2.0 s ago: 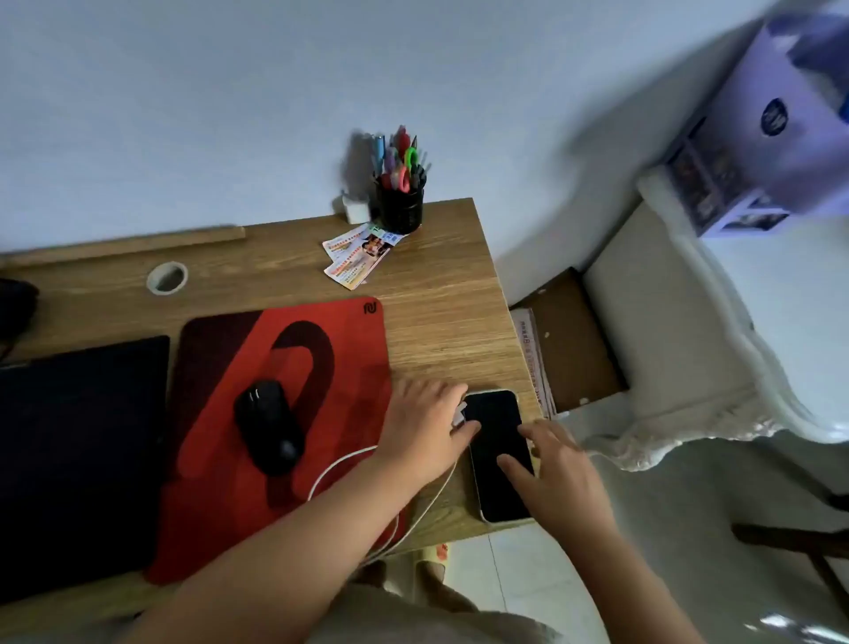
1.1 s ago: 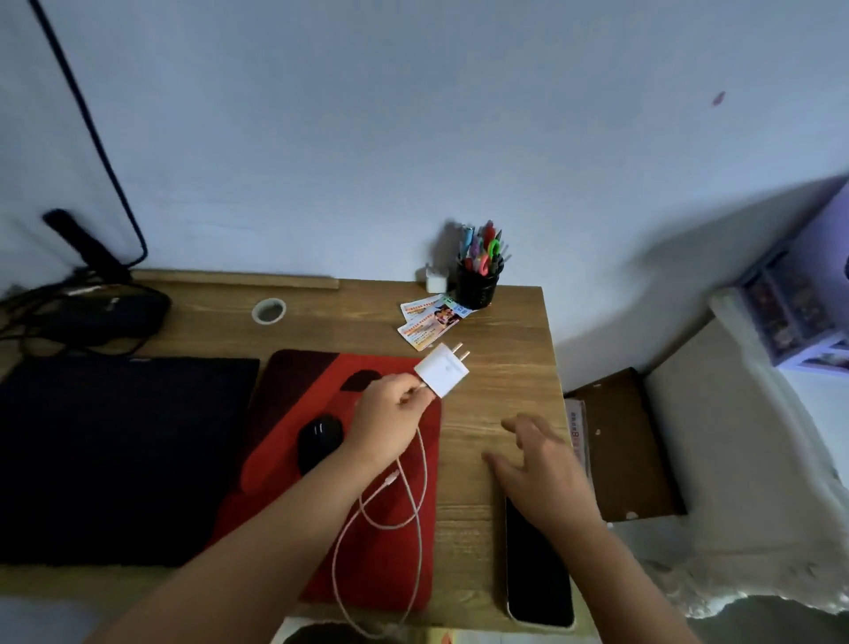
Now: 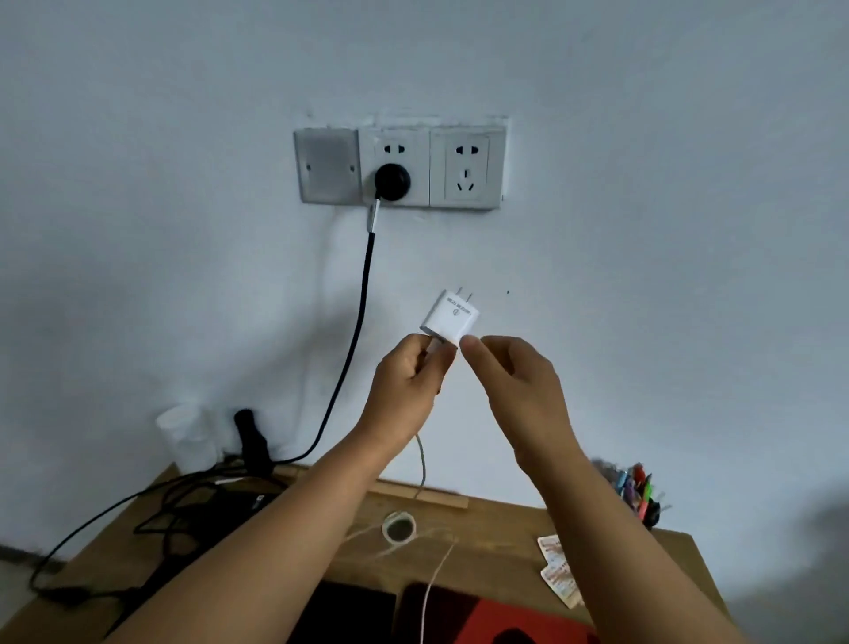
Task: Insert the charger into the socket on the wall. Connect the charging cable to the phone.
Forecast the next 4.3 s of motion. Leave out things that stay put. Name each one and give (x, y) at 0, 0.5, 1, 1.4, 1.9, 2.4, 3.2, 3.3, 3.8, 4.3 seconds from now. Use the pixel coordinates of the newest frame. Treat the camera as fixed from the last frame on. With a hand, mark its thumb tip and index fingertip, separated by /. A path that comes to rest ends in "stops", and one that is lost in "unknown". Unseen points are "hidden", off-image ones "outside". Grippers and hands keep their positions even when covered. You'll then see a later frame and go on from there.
white charger plug: (450, 317) (445, 222) (456, 162) (456, 151) (456, 149) (457, 152) (458, 162) (443, 180) (454, 152) hidden
white charging cable: (422, 478) (375, 390) (423, 249) (409, 249) (408, 247) (414, 242) (411, 253) (395, 280) (384, 474) (402, 470)
left hand: (450, 337)/(444, 364) (413, 299)/(420, 294) (406, 268)/(410, 261) (389, 278)/(391, 257) (382, 278)/(386, 263) (384, 276)/(390, 272) (383, 297)/(390, 294) (373, 313)/(376, 304) (393, 415)/(392, 399) (450, 635)/outside
right hand: (469, 336)/(472, 342) (439, 224)/(429, 237) (457, 161)/(450, 185) (457, 152)/(451, 172) (449, 164)/(451, 174) (463, 158)/(463, 135) (475, 158)/(486, 153) (457, 166)/(479, 171) (438, 363)/(453, 355) (520, 641)/(519, 629)

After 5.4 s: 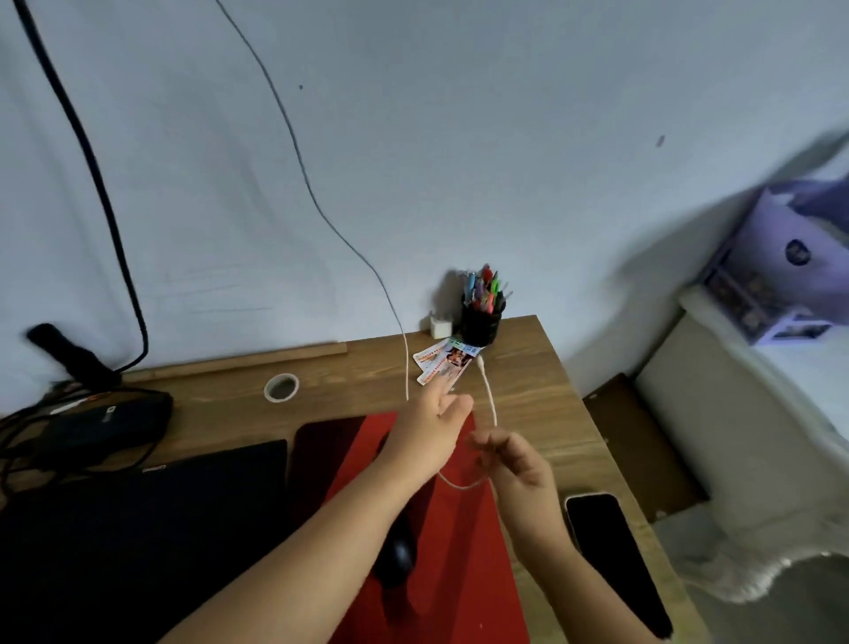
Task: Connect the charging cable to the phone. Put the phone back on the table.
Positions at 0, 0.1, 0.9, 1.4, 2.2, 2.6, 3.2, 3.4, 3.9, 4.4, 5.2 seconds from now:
white charging cable: (374, 272) (365, 291) (407, 339) (343, 342) (320, 321) (301, 318) (314, 312) (302, 312) (321, 312) (301, 338) (309, 337)
smartphone in a pale green case: (617, 563) (617, 563) (617, 563) (609, 556) (470, 434) (458, 433) (452, 431) (450, 429) (440, 422) (428, 440) (437, 414)
left hand: (469, 393)/(470, 376) (488, 394)/(491, 399) (546, 503)/(543, 525) (515, 509)/(519, 524) (437, 500)/(441, 525) (427, 506)/(431, 533) (423, 491)/(431, 520) (416, 486)/(427, 513) (419, 485)/(426, 520) (425, 512)/(436, 422) (433, 503)/(424, 391)
right hand: (484, 459)/(468, 443) (492, 477)/(473, 461) (591, 552)/(638, 522) (591, 538)/(604, 533) (477, 419)/(474, 418) (465, 419)/(463, 412) (463, 415)/(458, 407) (461, 413)/(454, 404) (450, 408)/(444, 396) (440, 423)/(431, 411) (494, 378)/(441, 382)

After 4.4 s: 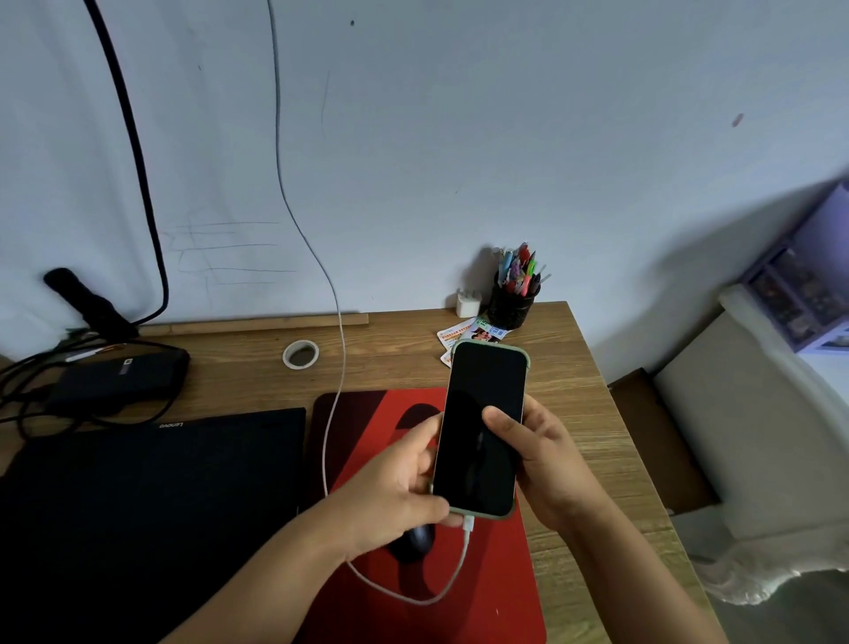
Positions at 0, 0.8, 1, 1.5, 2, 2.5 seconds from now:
white charging cable: (337, 305) (352, 306) (357, 302) (366, 303) (365, 303) (354, 308)
smartphone in a pale green case: (480, 429) (499, 404) (502, 403) (502, 397) (492, 397) (496, 414)
left hand: (459, 500)/(478, 408) (473, 494)/(478, 376) (477, 493)/(486, 378) (475, 487)/(481, 381) (471, 484)/(458, 357) (476, 493)/(470, 369)
right hand: (480, 409)/(469, 395) (549, 367)/(488, 366) (551, 365)/(489, 363) (550, 359)/(488, 355) (533, 380)/(488, 370) (528, 394)/(495, 388)

